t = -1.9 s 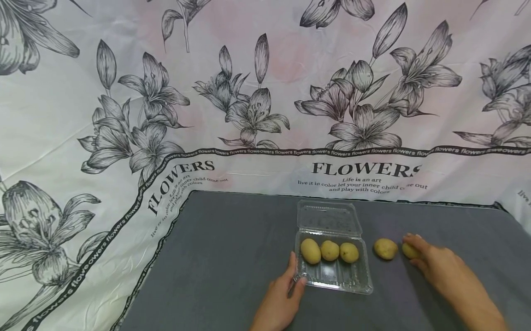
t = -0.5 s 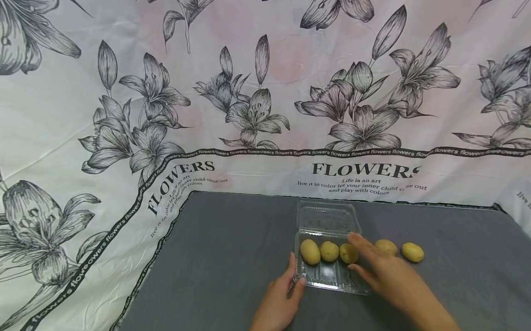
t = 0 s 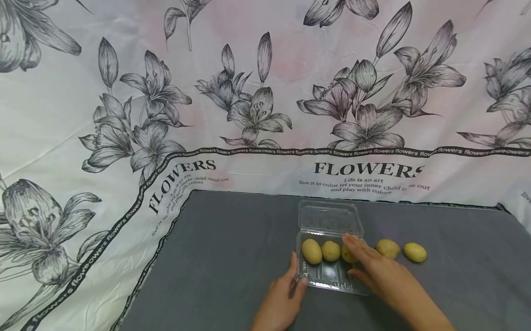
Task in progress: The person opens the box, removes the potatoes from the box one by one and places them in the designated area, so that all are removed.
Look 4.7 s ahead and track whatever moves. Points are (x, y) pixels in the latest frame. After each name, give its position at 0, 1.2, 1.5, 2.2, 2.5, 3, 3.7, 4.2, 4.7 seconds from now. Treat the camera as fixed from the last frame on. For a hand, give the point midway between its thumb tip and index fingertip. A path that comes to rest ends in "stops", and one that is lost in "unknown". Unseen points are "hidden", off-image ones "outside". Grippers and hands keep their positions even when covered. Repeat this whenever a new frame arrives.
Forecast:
yellow potato: (349, 253) (349, 253) (349, 253) (348, 254) (348, 253) (348, 253) (350, 252) (359, 248) (367, 244)
right hand: (349, 254) (348, 259) (346, 258) (347, 256) (347, 256) (348, 256) (349, 253) (359, 249) (365, 245)

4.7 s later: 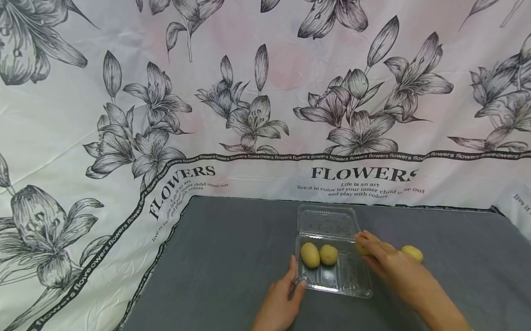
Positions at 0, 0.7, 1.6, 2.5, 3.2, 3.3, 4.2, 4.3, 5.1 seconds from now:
yellow potato: (363, 246) (371, 245) (391, 245) (420, 245) (430, 248) (432, 249) (439, 253) stops
right hand: (361, 247) (368, 245) (392, 246) (418, 247) (425, 244) (427, 244) (435, 252) stops

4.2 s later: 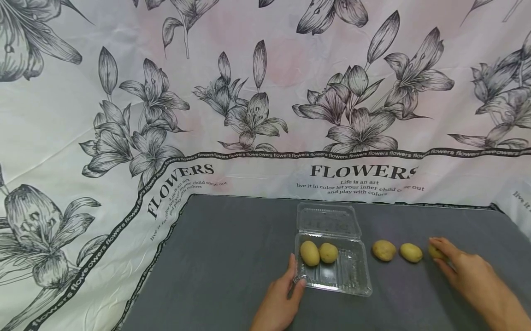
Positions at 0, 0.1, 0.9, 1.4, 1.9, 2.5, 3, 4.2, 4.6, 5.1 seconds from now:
right hand: (435, 250) (435, 250) (435, 253) (430, 252) (427, 253) (427, 248) (413, 244) (352, 244) (341, 249) (332, 253)

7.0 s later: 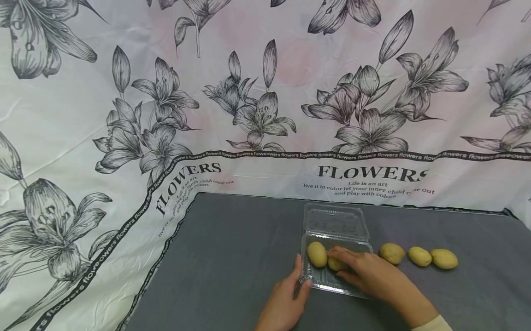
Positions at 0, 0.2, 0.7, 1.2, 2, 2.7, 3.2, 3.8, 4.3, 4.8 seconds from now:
round yellow potato: (337, 261) (337, 263) (338, 263) (341, 260) (346, 259) (355, 254) (364, 250) (379, 251) (386, 253) (392, 256)
right hand: (335, 263) (335, 264) (337, 263) (341, 264) (346, 262) (356, 256) (366, 254) (379, 255) (387, 258) (394, 261)

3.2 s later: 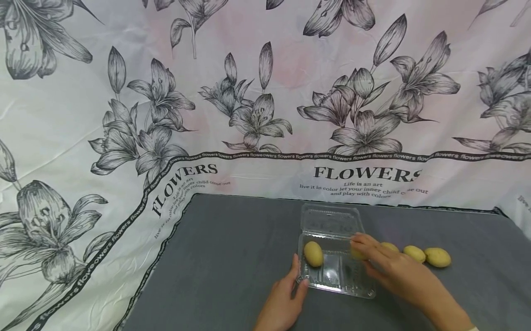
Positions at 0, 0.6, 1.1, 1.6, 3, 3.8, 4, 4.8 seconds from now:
round yellow potato: (359, 250) (374, 251) (381, 253) (387, 256) (392, 270) (392, 276) stops
right hand: (361, 254) (374, 255) (381, 258) (388, 260) (393, 275) (389, 279) stops

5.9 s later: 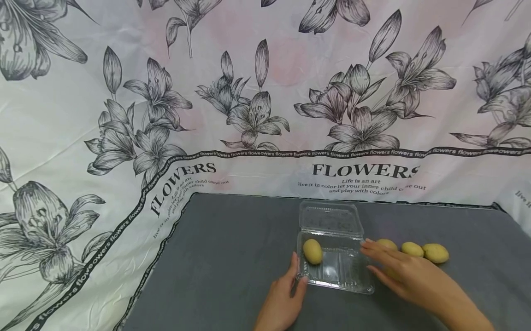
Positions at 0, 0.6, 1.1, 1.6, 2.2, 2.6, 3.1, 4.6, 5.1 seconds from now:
right hand: (364, 258) (341, 251) (326, 254) (317, 252) (313, 251) (312, 252) (314, 258) (317, 256) (319, 257)

